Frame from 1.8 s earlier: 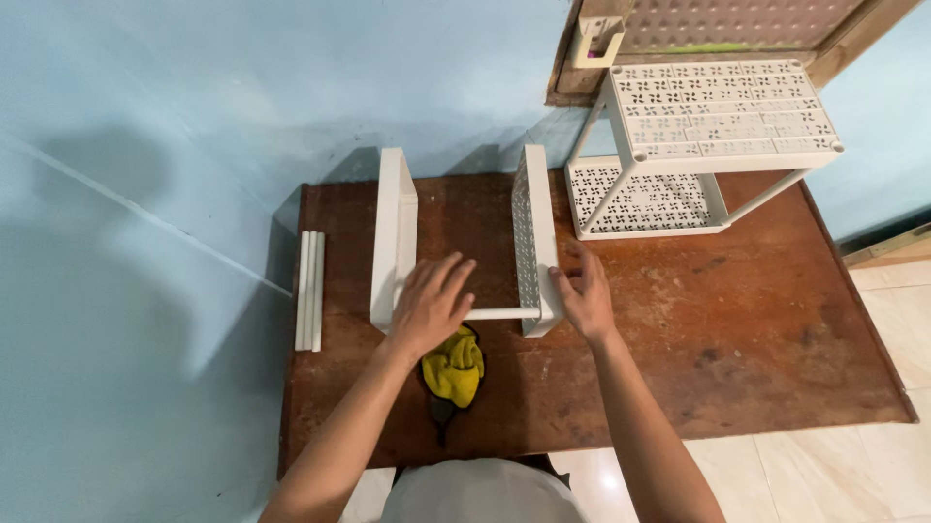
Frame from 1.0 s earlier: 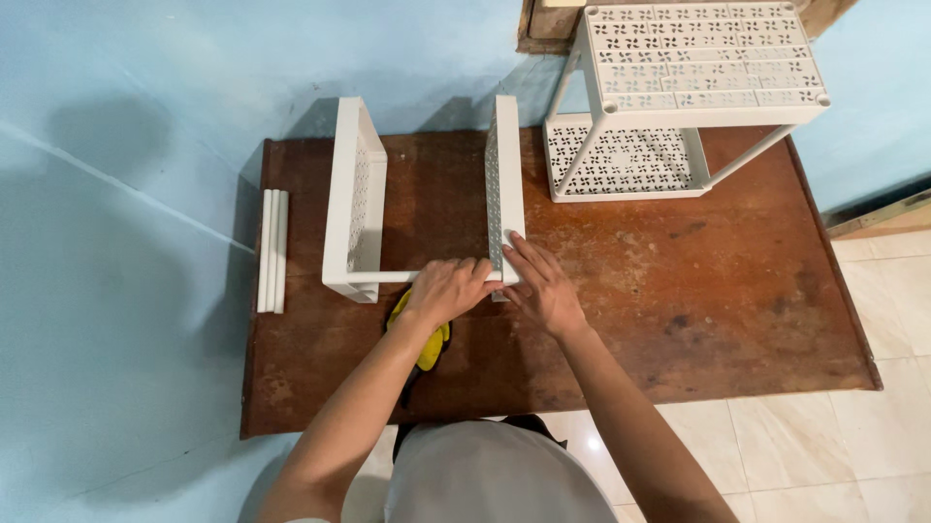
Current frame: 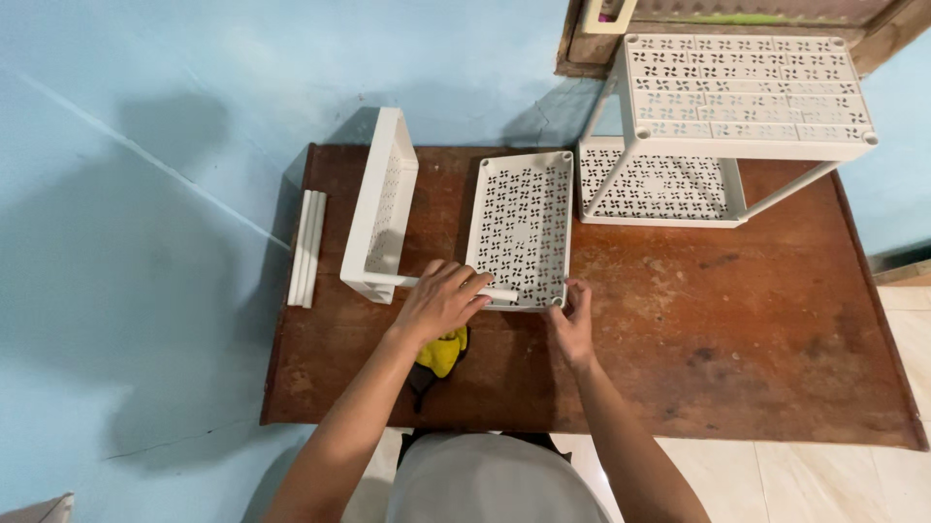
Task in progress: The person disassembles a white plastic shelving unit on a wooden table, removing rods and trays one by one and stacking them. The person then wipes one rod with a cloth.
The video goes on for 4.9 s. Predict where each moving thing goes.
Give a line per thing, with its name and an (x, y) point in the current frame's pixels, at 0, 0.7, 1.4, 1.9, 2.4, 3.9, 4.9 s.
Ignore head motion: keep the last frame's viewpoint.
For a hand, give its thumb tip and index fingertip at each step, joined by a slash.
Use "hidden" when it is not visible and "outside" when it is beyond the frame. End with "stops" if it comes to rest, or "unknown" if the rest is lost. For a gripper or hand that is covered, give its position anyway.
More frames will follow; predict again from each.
white perforated plastic tray: (521, 230) (505, 209) (518, 210) (518, 210) (518, 210) (518, 210) hidden
white perforated plastic tray: (381, 203) (376, 200) (356, 208) (369, 208) (384, 209) (437, 202) (502, 205)
white plastic rod: (441, 286) (441, 289) (354, 265) (397, 289) (434, 297) (498, 273) (594, 278)
left hand: (488, 298)/(489, 276) (425, 297)/(424, 271) (345, 278)/(354, 256) (348, 288)/(353, 266) (352, 300)/(356, 274) (383, 273)/(374, 244) (455, 256)/(451, 228)
right hand: (550, 301)/(565, 278) (536, 261)/(543, 241) (402, 269)/(377, 236) (422, 283)/(420, 282) (366, 301)/(373, 288) (480, 273)/(499, 256) (552, 251)/(551, 238)

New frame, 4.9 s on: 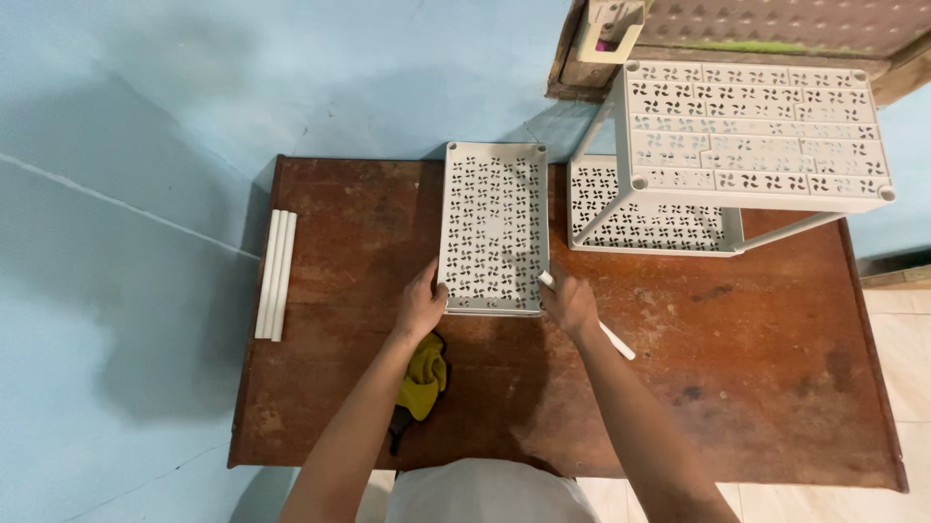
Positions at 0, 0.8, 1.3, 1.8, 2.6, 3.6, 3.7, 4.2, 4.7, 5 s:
white plastic rod: (589, 318) (609, 324) (551, 306) (378, 328) (312, 282) (289, 266) stops
yellow cloth with dark edging: (422, 381) (422, 381) (422, 381) (422, 381) (422, 381) (422, 381) (399, 371) (507, 377) (594, 380) (591, 384)
left hand: (443, 284)/(439, 253) (457, 314)/(454, 278) (453, 299)/(455, 282) (374, 327)/(379, 298) (278, 331)/(273, 294) (297, 346)/(305, 324) (320, 351)/(331, 333) (438, 388)/(449, 374) (583, 361)/(591, 350) (577, 267)/(574, 243)
right hand: (546, 284)/(545, 268) (553, 322)/(539, 294) (470, 340)/(488, 312) (370, 442)/(368, 412) (299, 309)/(313, 294) (346, 337)/(351, 315) (363, 362)/(369, 331) (491, 408)/(499, 377) (595, 388)/(607, 355) (634, 307)/(645, 283)

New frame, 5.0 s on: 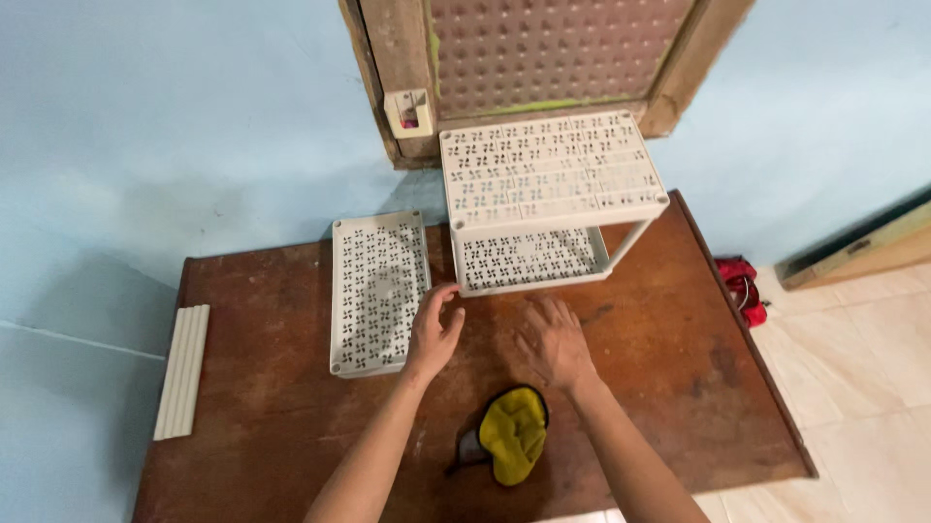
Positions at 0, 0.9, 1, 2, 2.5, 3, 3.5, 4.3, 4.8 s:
white perforated plastic tray: (550, 171) (597, 161) (624, 167) (748, 254) (741, 256) (745, 253) (671, 253) stops
white perforated plastic tray: (529, 257) (515, 249) (530, 248) (632, 287) (632, 287) (632, 287) (575, 279) (550, 274) (544, 269)
white plastic rod: (460, 264) (497, 247) (524, 257) (671, 305) (658, 307) (671, 307) (693, 312) (680, 317) (674, 330)
white plastic rod: (628, 244) (658, 243) (650, 257) (596, 349) stops
white plastic rod: hidden (465, 169) (484, 161) (628, 188) stops
left hand: (462, 309)/(456, 286) (522, 237)/(519, 221) (564, 237)/(555, 217) (764, 313)/(733, 295) (752, 310)/(706, 299) (755, 321)/(725, 293) (585, 334)/(580, 297) (558, 330)/(562, 287) (554, 329)/(558, 286)
right hand: (518, 335)/(523, 310) (582, 230)/(581, 186) (612, 244)/(623, 197) (750, 317)/(791, 259) (754, 314)/(784, 266) (763, 331)/(795, 267) (669, 337)/(667, 300) (575, 329)/(576, 300) (632, 311)/(624, 315)

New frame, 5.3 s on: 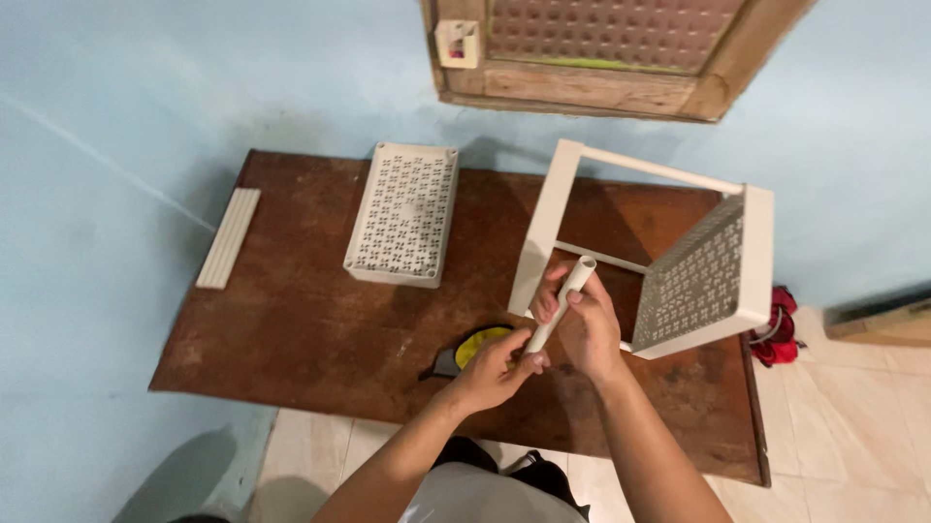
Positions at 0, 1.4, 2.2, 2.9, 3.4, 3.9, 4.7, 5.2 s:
white perforated plastic tray: (706, 273) (706, 273) (706, 273) (706, 273) (706, 273) (692, 262) (656, 240) (670, 222)
white perforated plastic tray: (544, 228) (544, 228) (544, 228) (544, 228) (533, 216) (534, 207) stops
white plastic rod: (559, 308) (244, 238) stops
white plastic rod: (623, 346) (623, 346) (623, 346) (623, 346) (623, 346) (569, 329) (580, 308) (594, 288)
white plastic rod: (660, 170) (660, 170) (660, 170) (660, 170) (660, 170) (644, 141) (589, 180) (588, 188)
white plastic rod: (601, 257) (601, 257) (601, 257) (601, 257) (601, 257) (589, 257) (584, 298) (605, 289)
left hand: (543, 356)/(544, 345) (202, 269)/(203, 252) (205, 261)/(206, 241) (409, 295)/(416, 274) (529, 296)/(509, 264) (529, 271)/(511, 257) (538, 203)/(518, 181) (575, 232)/(571, 199)
right hand: (572, 293)/(553, 276) (234, 247)/(253, 242) (237, 246)/(257, 239) (437, 315)/(440, 308) (650, 346)/(663, 353) (660, 307)/(687, 297) (665, 228)/(679, 235) (691, 235)/(706, 217)

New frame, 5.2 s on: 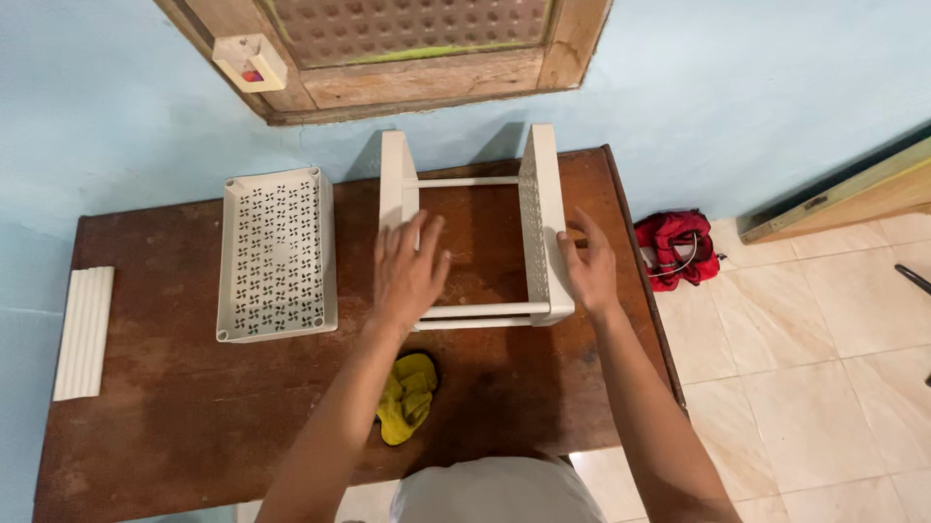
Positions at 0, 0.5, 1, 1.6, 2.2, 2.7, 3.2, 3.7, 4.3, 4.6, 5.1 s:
white plastic rod: (480, 309) (464, 305) (467, 304) (468, 307) (480, 313) (472, 317) (473, 315) (477, 314) (497, 317) (450, 326) (294, 349)
left hand: (447, 254)/(435, 218) (539, 310)/(524, 297) (544, 310)/(512, 300) (549, 317)/(512, 306) (427, 321)/(414, 285) (394, 327)/(394, 284) (391, 324)/(388, 284) (394, 323)/(389, 282) (394, 322)/(388, 281) (386, 320)/(396, 290) (318, 339)/(317, 305)
right hand: (563, 233)/(577, 208) (540, 316)/(551, 270) (542, 316)/(556, 272) (547, 317)/(555, 270) (528, 312)/(527, 271) (400, 327)/(402, 302) (397, 320)/(410, 299) (401, 319)/(422, 296) (404, 324)/(438, 308) (380, 391)/(403, 366) (316, 437)/(309, 428)

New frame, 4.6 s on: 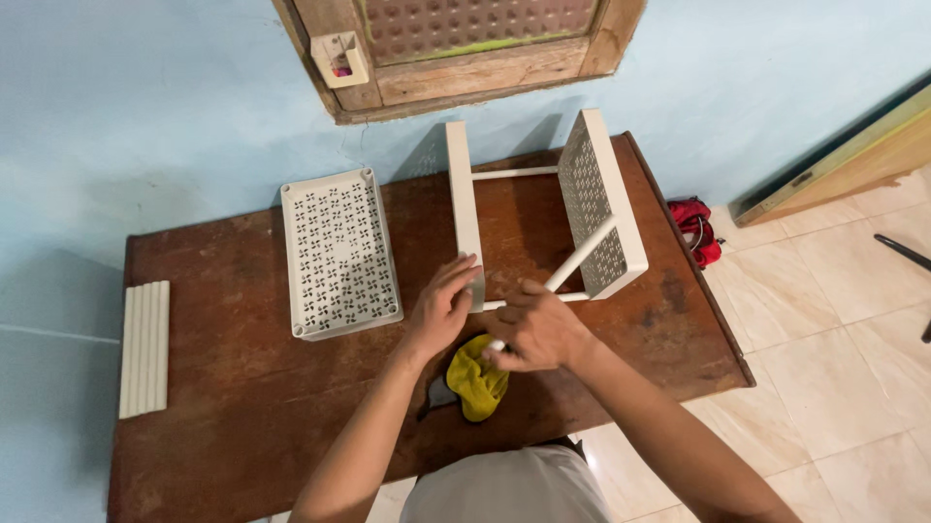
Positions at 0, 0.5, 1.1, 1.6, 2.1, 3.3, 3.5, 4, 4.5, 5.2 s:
white perforated plastic tray: (601, 205) (601, 205) (601, 205) (601, 205) (601, 205) (601, 205) (601, 205) (592, 218) (594, 231) (589, 223)
white perforated plastic tray: (465, 214) (465, 214) (465, 214) (465, 214) (465, 214) (446, 206) (449, 203) (440, 217) (423, 211) (433, 185)
white plastic rod: (556, 282) (408, 324) (162, 371) (108, 346) (111, 333) (167, 328) stops
white plastic rod: (515, 173) (515, 173) (515, 173) (515, 173) (515, 173) (515, 173) (515, 173) (510, 203) (517, 236) (529, 293)
white plastic rod: (535, 301) (535, 301) (535, 301) (535, 301) (535, 301) (535, 301) (535, 301) (515, 311) (506, 287) (499, 236)
left hand: (476, 292)/(483, 262) (425, 309)/(413, 281) (210, 365)/(211, 350) (142, 379)/(134, 357) (148, 385)/(137, 361) (471, 287)/(435, 247) (471, 278)/(436, 244) (445, 245)/(412, 194) (437, 164)/(409, 117) (549, 263)/(553, 231)
right hand: (488, 354)/(502, 331) (441, 398)/(437, 387) (242, 379)/(242, 359) (170, 350)/(192, 335) (170, 343)/(192, 326) (570, 300)/(580, 296) (592, 287)/(631, 270) (601, 269)/(630, 239) (609, 218)/(646, 185) (597, 247)/(627, 202)

